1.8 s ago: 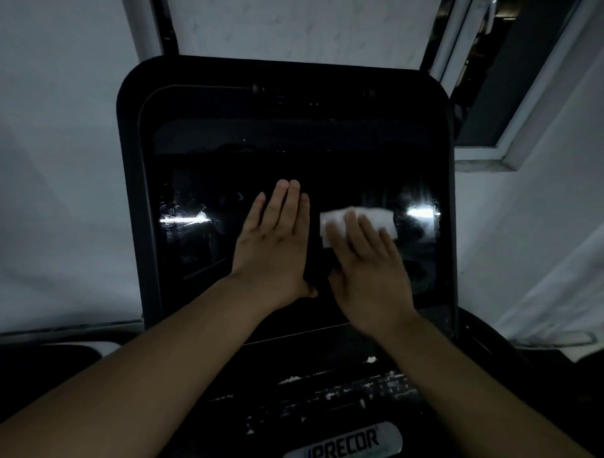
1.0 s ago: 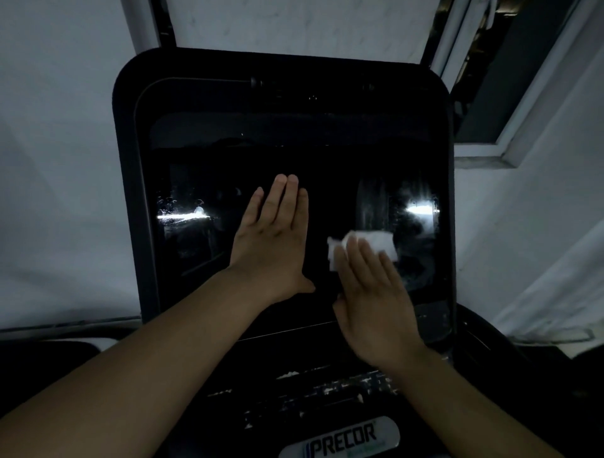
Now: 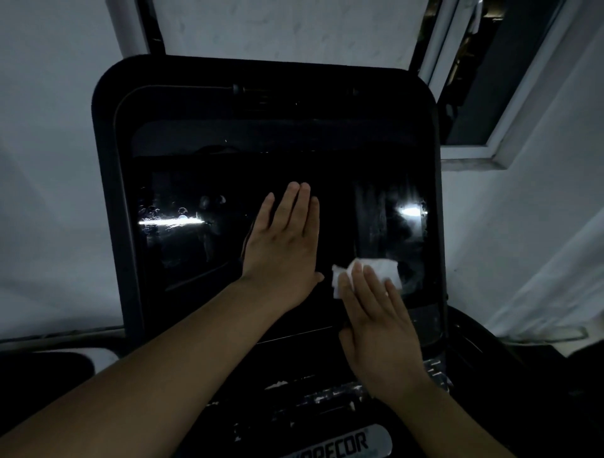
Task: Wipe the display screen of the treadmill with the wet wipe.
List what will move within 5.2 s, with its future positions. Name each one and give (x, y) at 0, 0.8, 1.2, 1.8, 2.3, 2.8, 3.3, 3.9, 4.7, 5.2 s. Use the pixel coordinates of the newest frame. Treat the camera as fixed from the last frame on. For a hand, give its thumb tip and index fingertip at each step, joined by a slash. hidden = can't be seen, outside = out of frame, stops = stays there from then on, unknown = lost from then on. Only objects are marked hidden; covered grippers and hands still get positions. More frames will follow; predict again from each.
white wet wipe: (367, 275) (378, 274) (375, 197) (379, 272) (395, 172) (404, 290) (366, 290) (416, 272) (411, 230) (417, 225)
left hand: (328, 265)/(311, 189) (327, 267)/(311, 189) (327, 266)/(310, 189) (331, 269)/(311, 188) (359, 272)/(343, 189) (360, 275)/(345, 189) (341, 238)/(348, 189) (363, 268)/(346, 191) stops
right hand: (348, 324)/(346, 276) (362, 323)/(357, 274) (357, 240)/(358, 198) (365, 323)/(358, 272) (378, 211)/(375, 171) (392, 343)/(385, 289) (339, 348)/(346, 290) (387, 311)/(396, 268) (385, 268)/(393, 232) (392, 265)/(410, 226)

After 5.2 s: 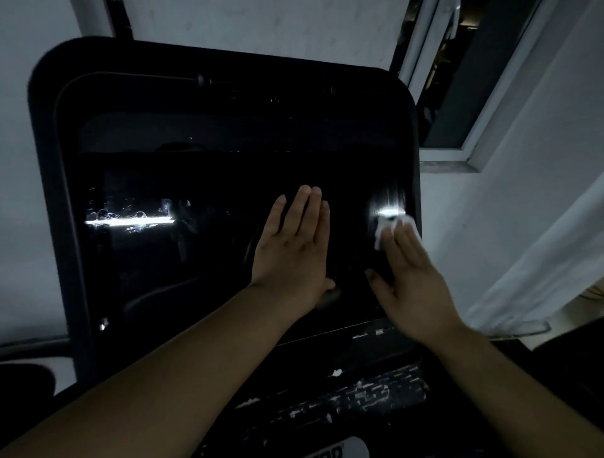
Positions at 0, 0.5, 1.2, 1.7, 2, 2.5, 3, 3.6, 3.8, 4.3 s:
white wet wipe: (396, 229) (374, 305) (375, 266) (369, 285) (364, 286) (378, 256) (377, 231) (368, 183) (331, 191) (266, 209)
left hand: (339, 271)/(320, 193) (340, 272)/(322, 192) (340, 271)/(322, 192) (340, 272)/(322, 193) (340, 273)/(322, 193) (339, 273)/(321, 193) (341, 271)/(321, 193) (341, 270)/(317, 187) (306, 295)/(282, 205) (256, 325)/(228, 238)
right hand: (371, 271)/(389, 230) (341, 348)/(355, 304) (408, 280)/(392, 256) (388, 295)/(373, 274) (366, 321)/(365, 279) (366, 293)/(369, 257) (381, 274)/(373, 229) (381, 233)/(359, 189) (338, 250)/(324, 199) (268, 264)/(255, 215)

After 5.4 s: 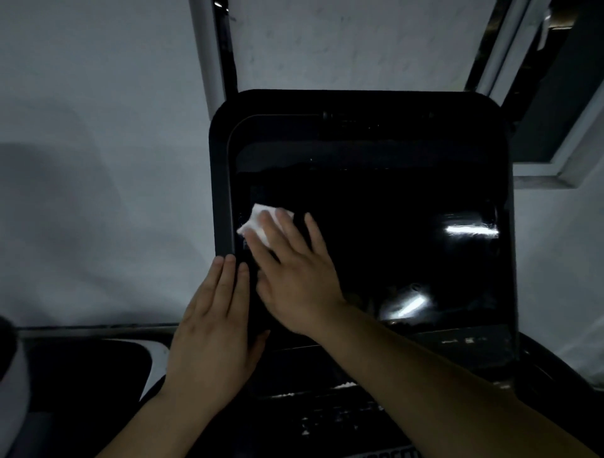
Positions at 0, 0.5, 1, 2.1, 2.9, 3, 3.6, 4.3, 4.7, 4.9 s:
white wet wipe: (263, 222) (292, 301) (425, 300) (386, 311) (356, 329) (369, 323) (485, 307) outside hidden hidden
left hand: (262, 326)/(238, 269) (272, 330)/(243, 271) (285, 343)/(266, 275) (316, 342)/(302, 269) (320, 339)/(313, 259) (331, 340)/(323, 254) (401, 341)/(395, 220) outside unknown
right hand: (262, 272)/(253, 229) (282, 359)/(280, 308) (388, 333)/(408, 294) (377, 353)/(377, 311) (371, 351)/(357, 341) (391, 346)/(374, 332) (508, 348)/(503, 336) outside unknown

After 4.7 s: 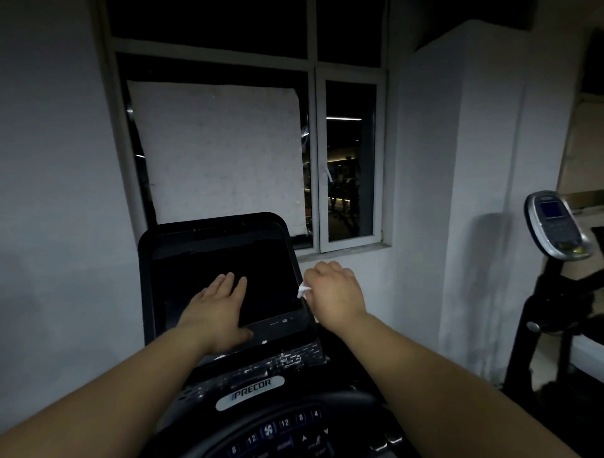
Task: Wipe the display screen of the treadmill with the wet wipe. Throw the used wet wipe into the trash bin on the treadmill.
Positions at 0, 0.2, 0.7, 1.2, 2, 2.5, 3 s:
white wet wipe: (304, 291) (309, 315) (386, 354) outside outside outside outside
left hand: (255, 328)/(244, 270) (257, 352)/(245, 286) (316, 394)/(297, 311) outside/(418, 405) outside outside outside
right hand: (311, 291)/(308, 286) (315, 312)/(314, 304) (396, 356)/(395, 348) outside outside outside outside

